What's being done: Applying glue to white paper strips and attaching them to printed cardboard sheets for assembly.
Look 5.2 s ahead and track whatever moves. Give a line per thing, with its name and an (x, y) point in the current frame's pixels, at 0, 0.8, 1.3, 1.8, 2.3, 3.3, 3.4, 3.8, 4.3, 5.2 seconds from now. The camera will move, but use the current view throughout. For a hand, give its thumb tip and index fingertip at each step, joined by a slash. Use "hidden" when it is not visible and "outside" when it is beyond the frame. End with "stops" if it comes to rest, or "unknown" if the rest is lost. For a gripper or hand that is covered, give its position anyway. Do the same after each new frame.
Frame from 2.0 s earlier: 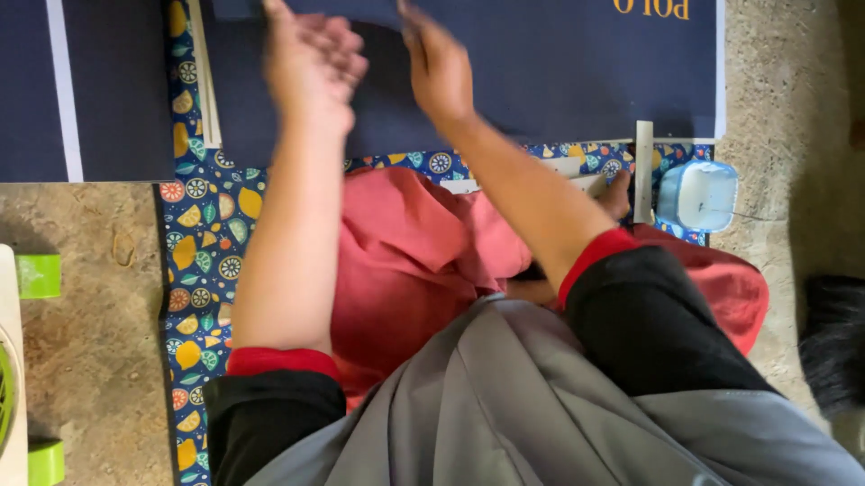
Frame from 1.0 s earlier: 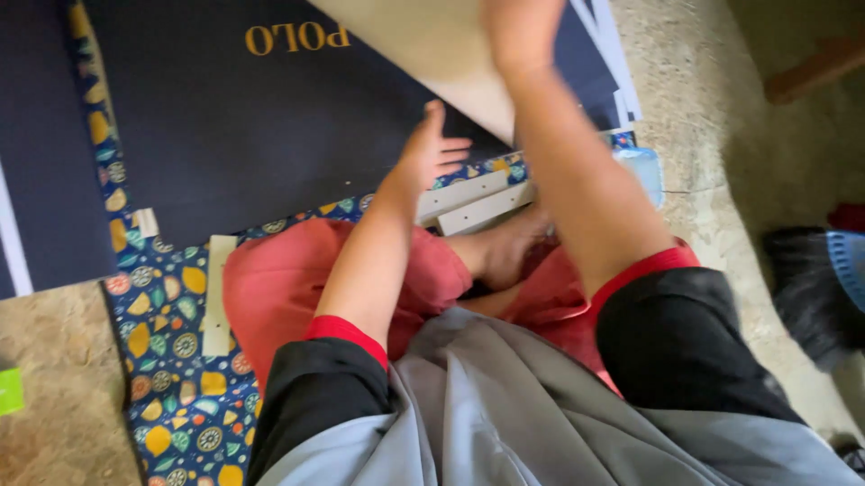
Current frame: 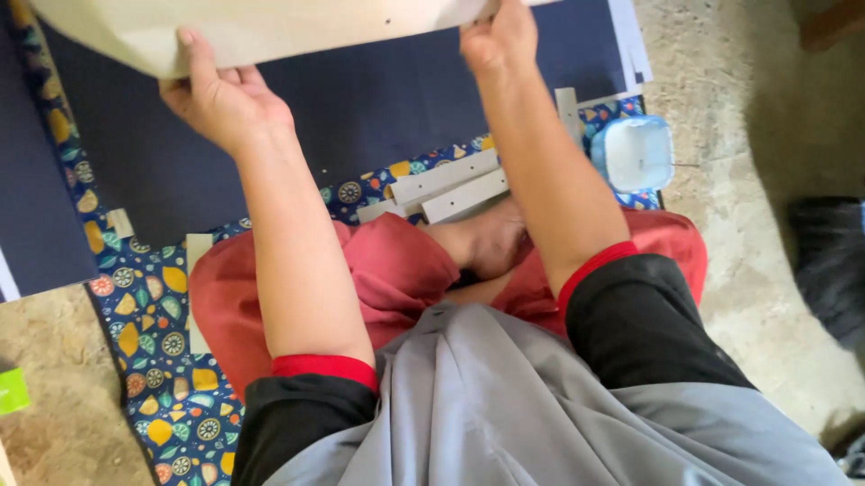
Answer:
navy printed cardboard sheet with beige back: (297, 24) (259, 91) (269, 107) (273, 109) (281, 110) (311, 121) (311, 127) (312, 126) (305, 137) (298, 154)
white paper strip with two holes: (570, 124) (570, 124) (570, 124) (570, 124) (570, 124) (570, 124) (570, 124) (558, 113) (540, 147) (252, 100)
left hand: (190, 47)/(176, 51) (242, 136)/(188, 155) (276, 188)/(249, 186) (287, 137)/(242, 176) (428, 108)/(429, 100) (381, 141)/(375, 142) (380, 141)/(376, 143) (381, 144)/(375, 143) (377, 147)/(370, 146) (377, 158)/(372, 152)
right hand: outside (463, 69)/(454, 72) (457, 81)/(437, 85) (460, 84)/(441, 88) (456, 97)/(448, 105) (498, 122)/(500, 127) (537, 132)/(552, 126) (558, 145)/(588, 124) (561, 158)/(589, 129) (410, 124)/(389, 97)

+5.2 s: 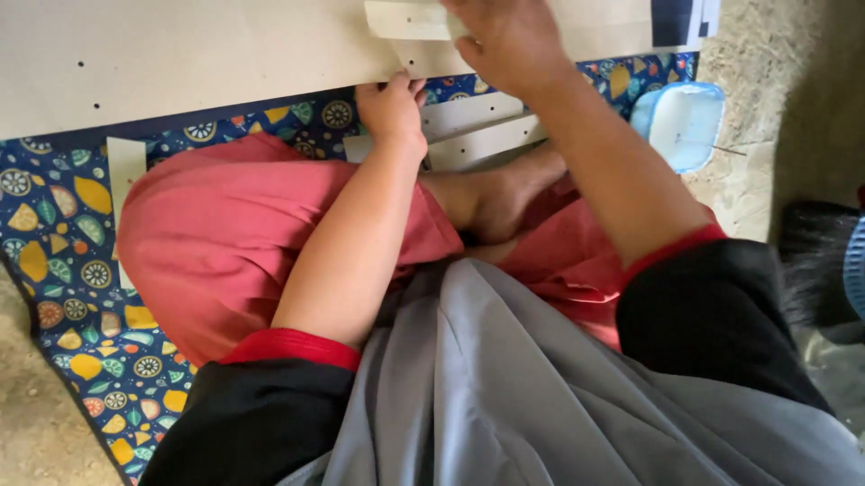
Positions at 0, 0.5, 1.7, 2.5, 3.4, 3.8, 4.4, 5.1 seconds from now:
navy printed cardboard sheet with beige back: (297, 43) (304, 51) (311, 49) (313, 53) (312, 54) (312, 53) (319, 49) (358, 40)
white paper strip with two holes: (416, 20) (388, 27) (463, 51) (458, 53) (453, 60) (453, 60) (445, 60) (532, 32)
left hand: (403, 73)/(395, 63) (393, 70)/(392, 61) (390, 77)/(375, 76) (389, 77)/(376, 80) (386, 79)/(374, 81) (389, 79)/(376, 82) (390, 77)/(378, 80) (370, 58)/(357, 60)
right hand: (467, 42)/outside (457, 55)/(433, 36) (510, 47)/(520, 27) (509, 46)/(515, 29) (506, 48)/(513, 31) (508, 49)/(509, 38) (439, 89)/(425, 58) (549, 24)/(532, 20)

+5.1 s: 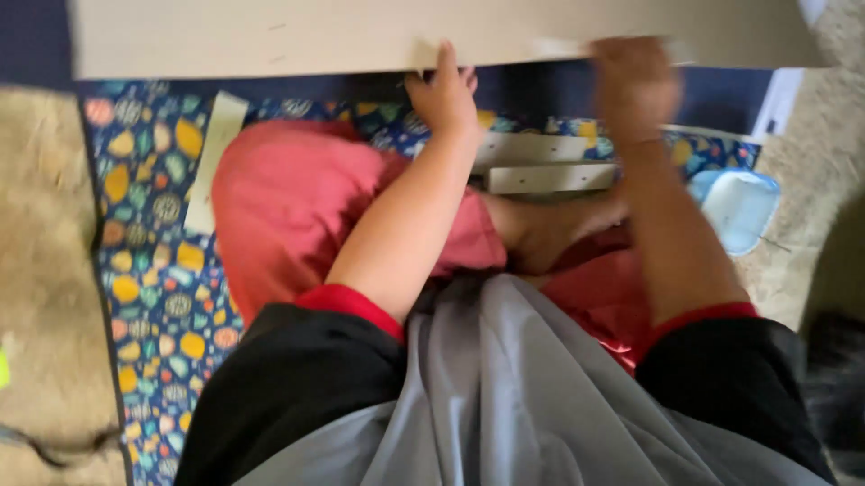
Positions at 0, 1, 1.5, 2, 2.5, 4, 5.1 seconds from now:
navy printed cardboard sheet with beige back: (432, 32) (398, 23) outside outside outside (295, 13) (295, 13)
white paper strip with two holes: (595, 50) (608, 27) stops
white paper strip with two holes: (212, 162) (212, 162) (212, 162) (212, 162) (212, 162) (148, 77) (225, 34)
left hand: (439, 50)/(423, 54) (218, 56)/(229, 38) (221, 47)/(228, 34) (232, 48)/(240, 39) (242, 52)/(245, 46) (56, 72)/(48, 72) (197, 107)/(214, 90)
right hand: (604, 55)/(590, 48) (243, 64)/(224, 45) (235, 58)/(216, 39) (240, 58)/(237, 41) (251, 28)/(258, 41) (240, 34)/(237, 73) (305, 47)/(283, 15)

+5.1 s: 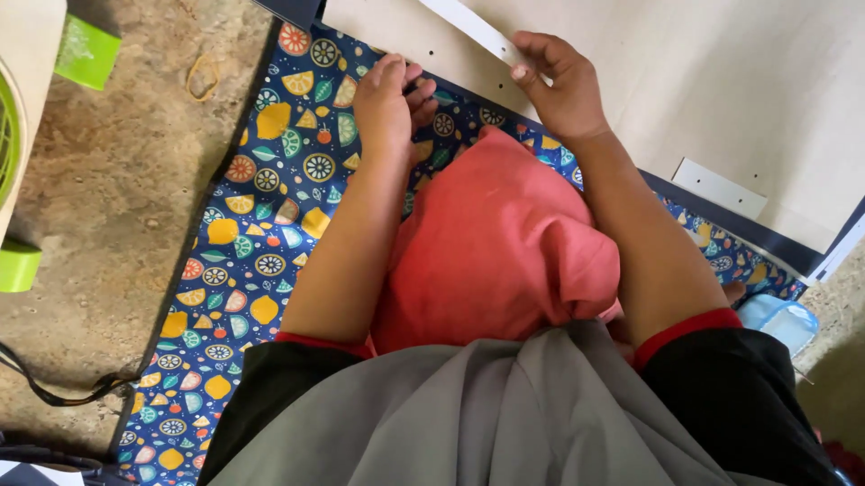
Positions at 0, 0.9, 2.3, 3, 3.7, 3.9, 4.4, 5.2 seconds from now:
navy printed cardboard sheet with beige back: (635, 81) (631, 86) (609, 84) (620, 95) (619, 104) (617, 106) stops
white paper strip with two holes: (473, 27) (452, 57) (475, 65) (477, 69) (480, 71) stops
left hand: (393, 62)/(398, 54) (388, 41)/(378, 31) (414, 50)/(315, 6) (410, 52)/(318, 5) (409, 52)/(322, 6) (410, 52)/(323, 5) (411, 51)/(325, 3) (418, 51)/outside
right hand: (516, 73)/(519, 41) (498, 105)/(504, 66) (517, 102)/(518, 71) (522, 101)/(526, 73) (519, 105)/(517, 81) stops

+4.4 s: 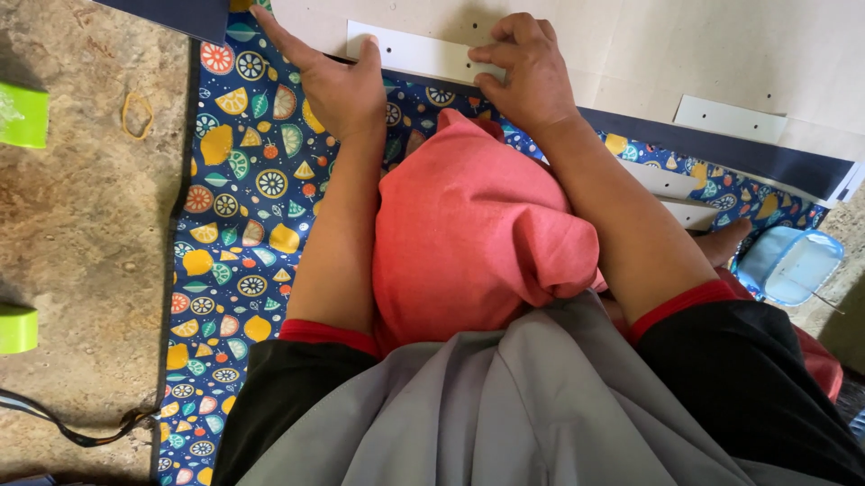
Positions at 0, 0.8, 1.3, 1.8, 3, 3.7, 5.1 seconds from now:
navy printed cardboard sheet with beige back: (601, 54) (605, 55) (603, 41) (629, 34) stops
white paper strip with two holes: (427, 55) (434, 59) (438, 58) (449, 65) (537, 70) (584, 77) outside
left hand: (359, 45)/(253, 20) (366, 42)/(261, 11) (368, 35)/outside (373, 25)/(264, 8) (473, 100)/(470, 39) (440, 84)/(467, 40) (591, 121)/(616, 69)
right hand: (484, 77)/(475, 55) (485, 78)/(479, 57) (488, 72)/(481, 56) (491, 75)/(469, 53) (510, 79)/(506, 71) (504, 93)/(502, 72) (675, 181)/(673, 154)

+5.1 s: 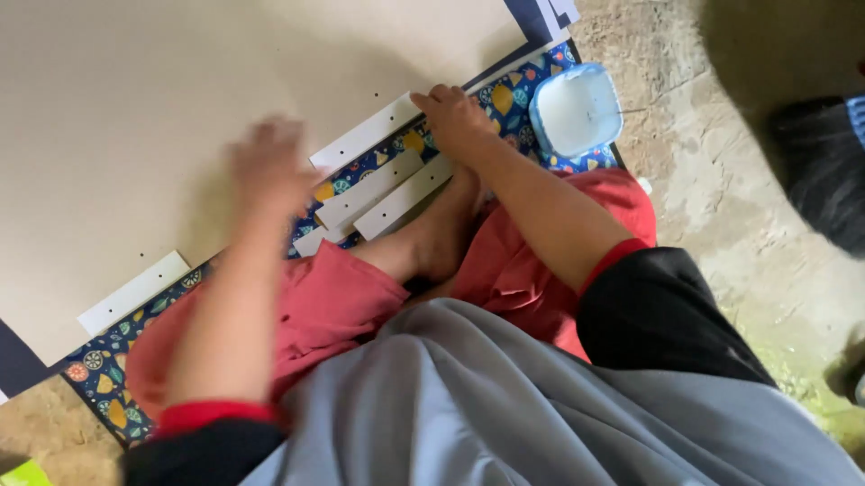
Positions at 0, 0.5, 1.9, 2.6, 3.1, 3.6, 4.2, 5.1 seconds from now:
navy printed cardboard sheet with beige back: (203, 101) (203, 101) (165, 96) (149, 51) (132, 78) (243, 83) (293, 107) (306, 143)
left hand: (317, 170)/(289, 123) (364, 166)/(332, 128) (338, 147)/(307, 142) (245, 136)/(233, 122) (309, 151)/(298, 120) (340, 175)/(343, 169) (169, 188)/(130, 143) (303, 195)/(275, 138)
right hand: (439, 117)/(416, 99) (391, 125)/(391, 111) (455, 45)/(462, 34) (353, 145)/(334, 120) (374, 90)/(341, 71) (458, 87)/(457, 86) (373, 124)/(365, 116) unknown

